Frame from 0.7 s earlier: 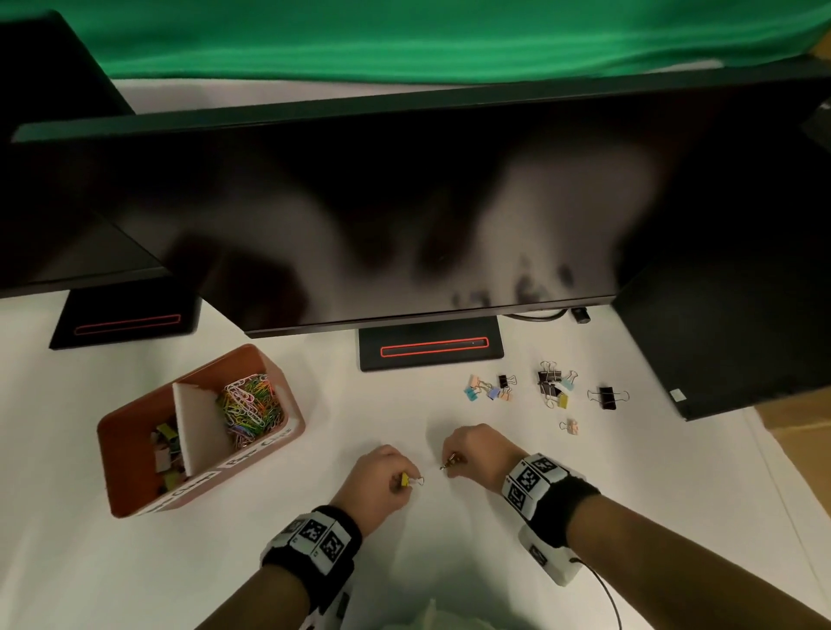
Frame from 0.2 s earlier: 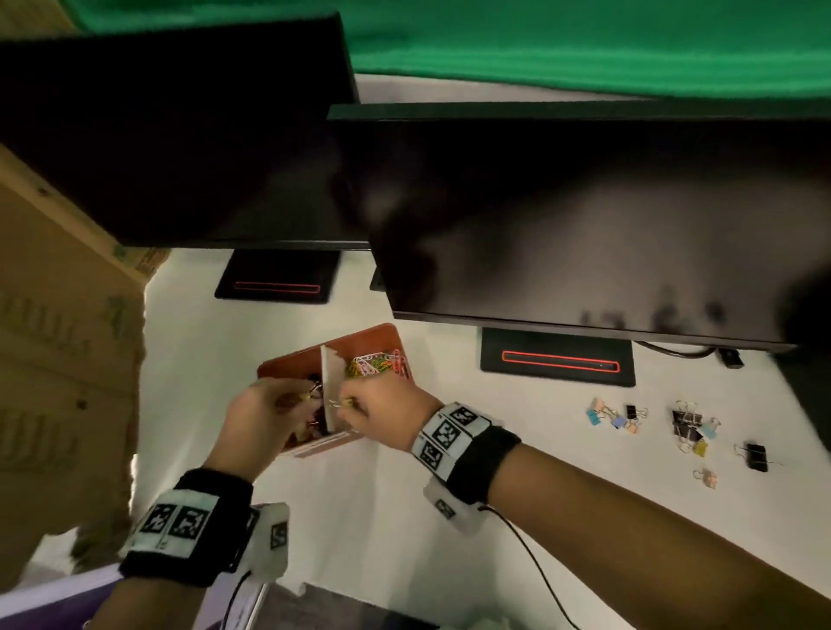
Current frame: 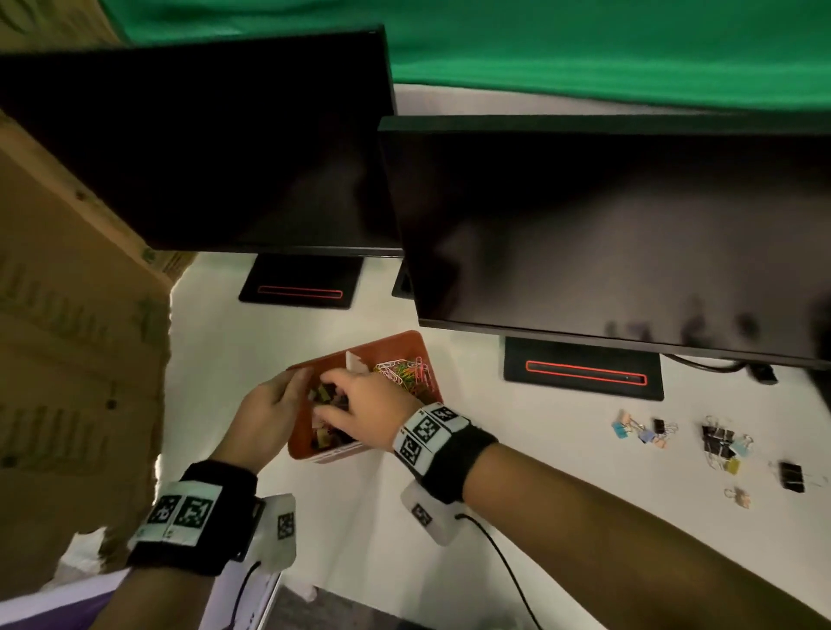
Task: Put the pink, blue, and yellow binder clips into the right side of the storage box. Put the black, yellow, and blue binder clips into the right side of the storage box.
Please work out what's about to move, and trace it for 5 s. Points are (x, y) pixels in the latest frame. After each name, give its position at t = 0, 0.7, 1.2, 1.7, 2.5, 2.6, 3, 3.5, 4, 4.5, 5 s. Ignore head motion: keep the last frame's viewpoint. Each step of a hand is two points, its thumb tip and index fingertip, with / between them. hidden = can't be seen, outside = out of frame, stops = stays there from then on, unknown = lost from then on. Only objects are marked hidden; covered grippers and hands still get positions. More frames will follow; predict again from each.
pink, blue and yellow binder clips: (626, 425) (600, 427) (582, 429) (520, 456) hidden hidden hidden hidden hidden hidden hidden
small black and blue binder clips: (653, 431) (655, 430) (625, 443) (551, 474) hidden hidden hidden hidden hidden hidden hidden
bunch of black and yellow binder clips: (719, 444) (719, 444) (719, 444) (719, 444) (719, 444) (719, 444) (719, 444) (714, 454) (698, 444) (715, 462) (667, 441)
large black binder clip: (791, 477) (791, 477) (791, 477) (791, 477) (791, 477) (791, 477) (791, 477) (791, 477) (789, 478) (764, 486) (723, 479)
left hand: (304, 370)/(325, 376) (640, 445)/(662, 414) (586, 442)/(594, 430) (525, 467)/(538, 456) (324, 381)/(340, 363) (392, 386)/(408, 366) (665, 449)/(694, 416) (721, 466)/(737, 451) (711, 455)/(713, 434) (733, 473)/(736, 460) (696, 454)/(688, 441)
right hand: (316, 410)/(320, 380) (662, 451)/(661, 417) (627, 449)/(622, 434) (548, 472)/(549, 467) (379, 412)/(370, 396) (448, 419)/(441, 406) (743, 495)/(741, 478) (763, 522)/(758, 511) (806, 482)/(804, 470) (772, 485)/(767, 481) (742, 450)/(724, 440)

